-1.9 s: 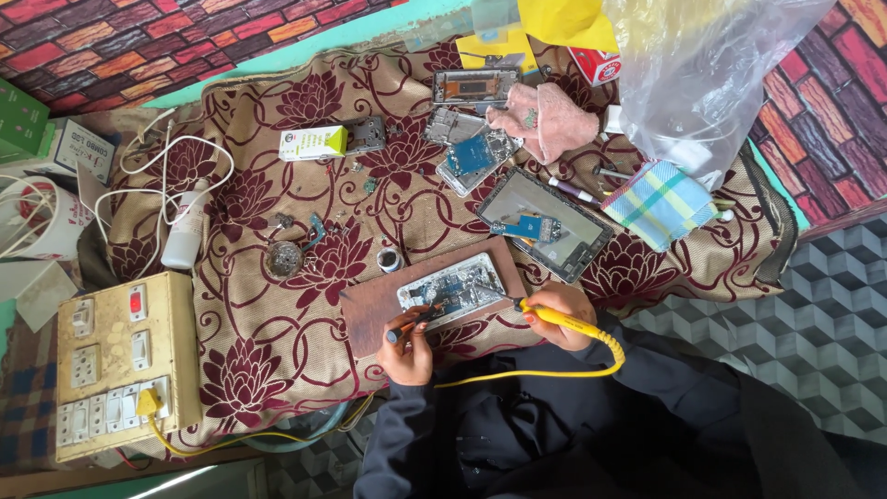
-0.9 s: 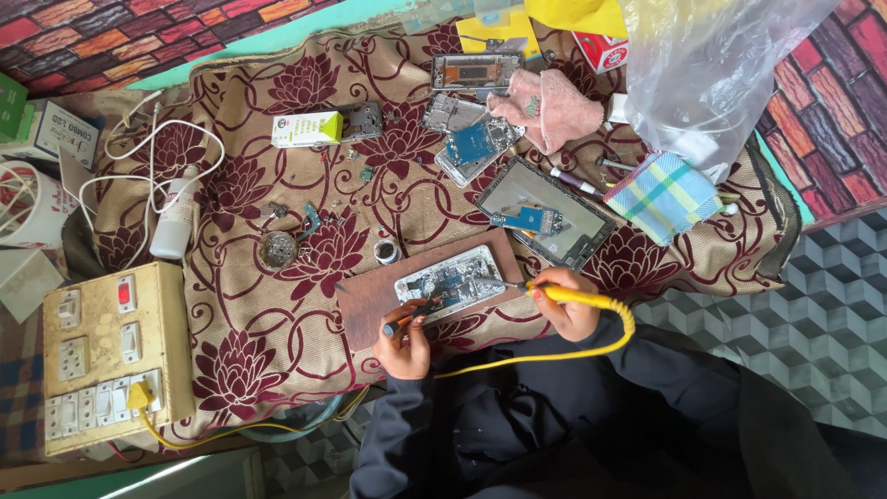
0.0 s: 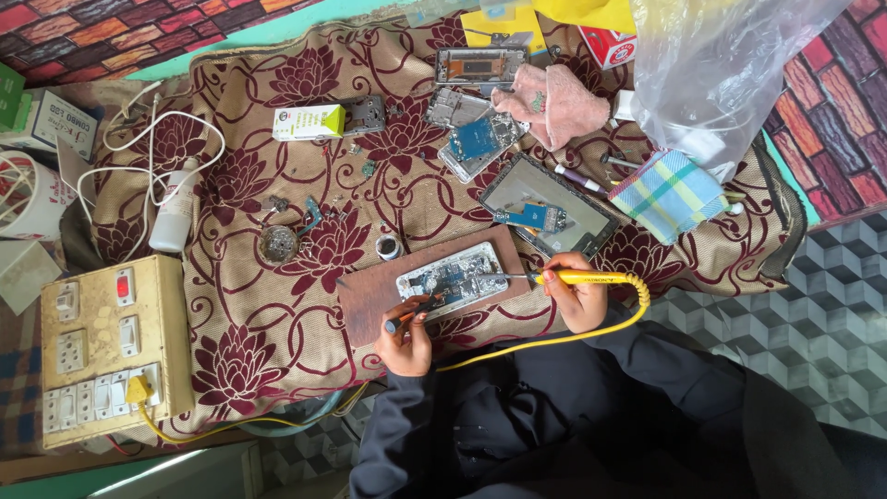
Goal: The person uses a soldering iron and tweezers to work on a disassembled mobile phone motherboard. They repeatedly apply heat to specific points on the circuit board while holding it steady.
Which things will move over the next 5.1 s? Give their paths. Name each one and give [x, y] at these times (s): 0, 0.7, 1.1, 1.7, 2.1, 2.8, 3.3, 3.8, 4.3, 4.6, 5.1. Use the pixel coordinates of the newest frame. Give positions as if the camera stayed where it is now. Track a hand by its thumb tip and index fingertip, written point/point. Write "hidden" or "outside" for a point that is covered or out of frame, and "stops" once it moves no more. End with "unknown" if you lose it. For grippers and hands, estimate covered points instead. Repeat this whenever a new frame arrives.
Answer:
yellow soldering iron: [570, 277] [567, 281] [565, 285] [559, 294] [572, 263] [572, 263] [564, 282] [542, 322] [542, 323] [540, 322] [538, 313]
right hand: [546, 275]/[549, 268] [545, 279]/[547, 270] [541, 284]/[545, 273] [536, 293]/[543, 281] [552, 261]/[551, 258] [554, 260]/[552, 257] [541, 283]/[544, 273] [522, 324]/[528, 307] [521, 324]/[527, 307] [519, 324]/[525, 307] [518, 318]/[524, 299]

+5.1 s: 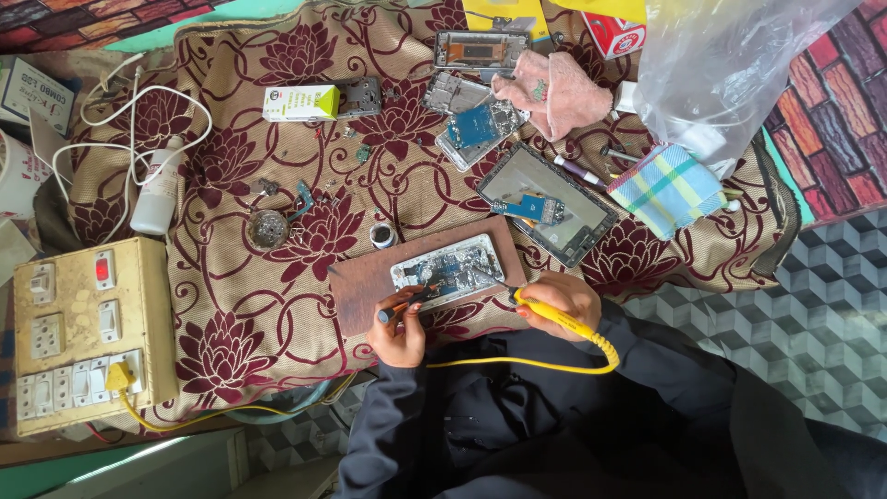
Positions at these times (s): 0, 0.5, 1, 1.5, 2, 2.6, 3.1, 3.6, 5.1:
yellow soldering iron: [538, 306] [542, 317] [542, 310] [543, 307] [543, 310] [569, 266] [576, 250] [579, 252] [566, 291]
right hand: [517, 311]/[524, 292] [521, 316]/[528, 300] [516, 309]/[525, 292] [518, 309]/[528, 290] [518, 311]/[526, 291] [547, 264]/[548, 256] [552, 247]/[553, 245] [555, 250]/[557, 247] [541, 287]/[548, 276]

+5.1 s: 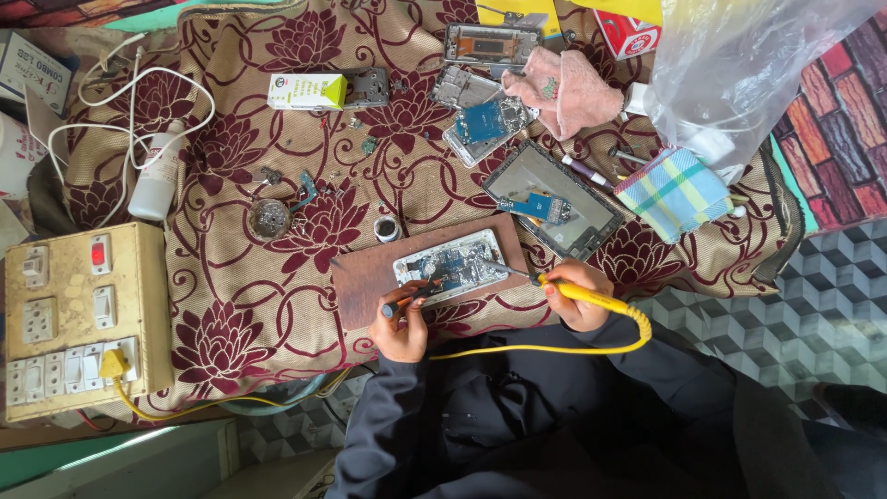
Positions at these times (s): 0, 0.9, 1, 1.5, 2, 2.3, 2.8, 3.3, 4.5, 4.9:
yellow soldering iron: [570, 290] [558, 302] [557, 306] [555, 313] [552, 319] [553, 316] [549, 313] [552, 313] [554, 315] [557, 318]
right hand: [545, 285]/[552, 273] [533, 300]/[543, 286] [534, 302]/[544, 288] [532, 310]/[543, 296] [528, 316]/[539, 302] [530, 314]/[539, 298] [526, 315]/[537, 296] [530, 310]/[541, 297] stops

